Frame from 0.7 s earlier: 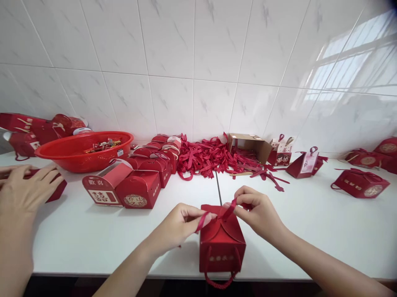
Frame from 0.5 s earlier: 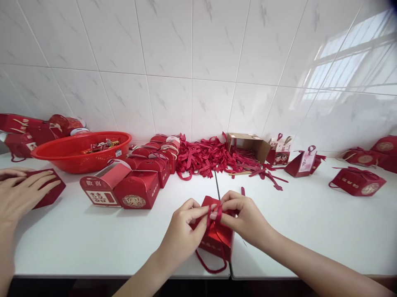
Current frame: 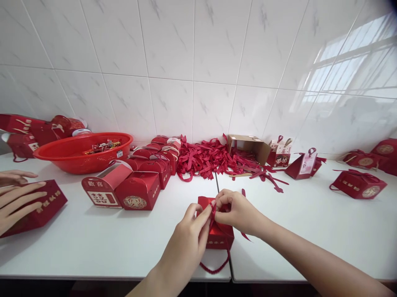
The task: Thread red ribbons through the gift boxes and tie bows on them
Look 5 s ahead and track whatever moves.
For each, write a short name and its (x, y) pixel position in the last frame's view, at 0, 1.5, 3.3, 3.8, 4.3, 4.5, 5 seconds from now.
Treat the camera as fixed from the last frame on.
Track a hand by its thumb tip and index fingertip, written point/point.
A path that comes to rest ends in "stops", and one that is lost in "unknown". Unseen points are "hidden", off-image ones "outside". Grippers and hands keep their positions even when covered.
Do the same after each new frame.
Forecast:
red gift box with cord handle: (216, 226) (214, 239) hidden (332, 184) stops
red gift box with gold emblem: (138, 191) (138, 191) (146, 189) (148, 189) (200, 180) (200, 170) (198, 171)
red satin ribbon: (213, 209) (213, 220) hidden (361, 183) hidden hidden hidden
left hand: (207, 220)/(217, 207) (202, 211)/(199, 226) (154, 182)/(141, 167) (153, 190)/(152, 181) (199, 186)/(197, 164) (198, 179)/(187, 158) (188, 176)/(191, 165)
right hand: (217, 216)/(217, 221) (231, 214)/(234, 221) unknown

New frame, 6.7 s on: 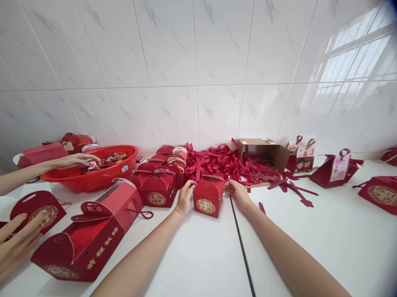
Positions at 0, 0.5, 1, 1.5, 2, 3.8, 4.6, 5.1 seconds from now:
red gift box with gold emblem: (208, 196) (215, 193) (213, 190) (211, 190) (213, 191) (211, 189) (212, 204) (213, 203)
left hand: (193, 184)/(201, 187) (194, 187)/(188, 197) (195, 190)/(192, 201) (195, 191)/(189, 199) (203, 207)/(194, 206) unknown
right hand: (229, 179)/(227, 186) (232, 178)/(235, 188) (233, 179)/(230, 184) (233, 177)/(229, 184) (231, 179)/(225, 178) (234, 177)/(228, 181) (233, 176)/(228, 181) (226, 182)/(225, 187)

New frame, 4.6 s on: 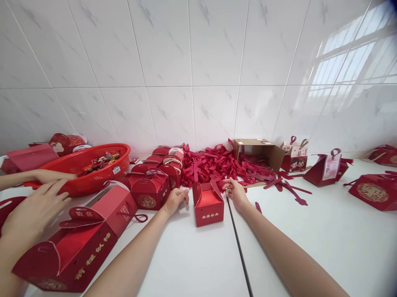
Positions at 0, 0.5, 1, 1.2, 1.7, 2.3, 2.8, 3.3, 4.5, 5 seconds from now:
red gift box with gold emblem: (208, 205) (210, 204) (211, 201) (208, 191) (204, 184) (203, 186) (204, 188) (206, 188) (206, 193) (210, 189)
right hand: (229, 177)/(225, 182) (222, 182)/(221, 187) (223, 184)/(221, 186) (222, 183)/(221, 183) (225, 181)/(223, 184) (229, 176)/(222, 178) (228, 177)/(223, 180) (225, 179)/(219, 174) (228, 176)/(221, 183) (227, 178)/(219, 178)

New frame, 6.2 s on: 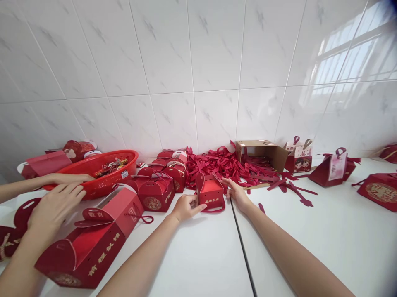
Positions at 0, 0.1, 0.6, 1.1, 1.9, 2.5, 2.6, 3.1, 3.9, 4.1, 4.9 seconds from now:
red gift box with gold emblem: (210, 192) (211, 192) (217, 197) (211, 190) (215, 196) (215, 195) (216, 195) (211, 196) (211, 198) (212, 194) (216, 191)
left hand: (203, 205)/(194, 209) (205, 207)/(196, 210) (218, 219)/(207, 221) (192, 191)/(187, 204) (189, 188)/(186, 194) (210, 211)/(200, 212) (209, 209)/(200, 211) (190, 192)/(185, 200) (195, 198)/(187, 205) (184, 190)/(179, 199) (198, 199)/(194, 201)
right hand: (229, 180)/(222, 179) (227, 180)/(221, 177) (228, 178)/(219, 182) (241, 173)/(237, 184) (237, 175)/(232, 186) (231, 178)/(224, 180) (230, 178)/(223, 180) (235, 175)/(230, 184) (233, 175)/(226, 185) (234, 175)/(229, 187) (240, 159)/(241, 158)

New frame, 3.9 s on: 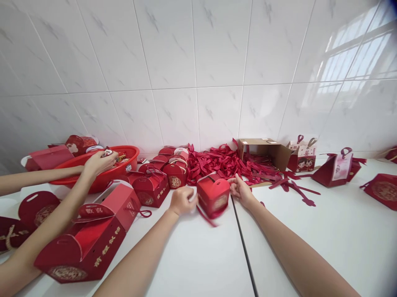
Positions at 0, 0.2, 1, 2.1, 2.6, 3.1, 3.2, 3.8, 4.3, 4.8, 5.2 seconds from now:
red gift box with gold emblem: (213, 196) (214, 191) (218, 189) (218, 189) (218, 189) (218, 189) (218, 189) (213, 193) (213, 195) (213, 193) (213, 191)
long red satin ribbon: hidden hidden (244, 170) (233, 165) (256, 210) (276, 209) (272, 212) (251, 205) (246, 204) (246, 201) (227, 196)
left hand: (196, 196)/(188, 202) (186, 188)/(180, 196) (199, 196)/(196, 199) (219, 181)/(220, 175) unknown
right hand: (235, 174)/(227, 183) (236, 174)/(230, 185) (243, 157)/(244, 156) (247, 140)/(242, 141) (274, 139)/(270, 140) (309, 142)/(308, 142) (295, 138)/(294, 139) (224, 178)/(222, 178) (222, 179)/(220, 174) (219, 174)/(217, 172) (226, 160)/(225, 165)

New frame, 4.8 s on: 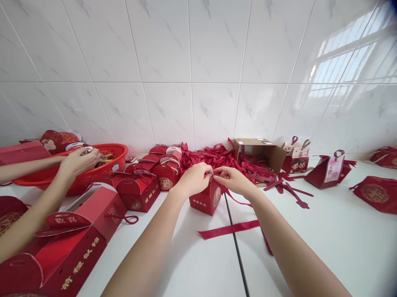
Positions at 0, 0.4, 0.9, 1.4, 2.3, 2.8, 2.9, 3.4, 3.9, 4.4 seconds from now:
red gift box with gold emblem: (206, 198) (207, 196) (208, 197) (210, 198) (213, 200) stops
long red satin ribbon: (242, 206) (221, 202) (226, 194) (228, 204) (228, 195) (220, 182) stops
left hand: (210, 174)/(213, 179) (208, 163)/(209, 166) (196, 186)/(197, 184) unknown
right hand: (214, 177)/(212, 174) (221, 162)/(220, 168) (237, 156)/(238, 163) (208, 180)/(213, 187) (237, 189)/(235, 185) (233, 188)/(228, 186) (235, 185)/(229, 184) (230, 186)/(232, 184) (231, 187)/(242, 192) (244, 178)/(258, 188)

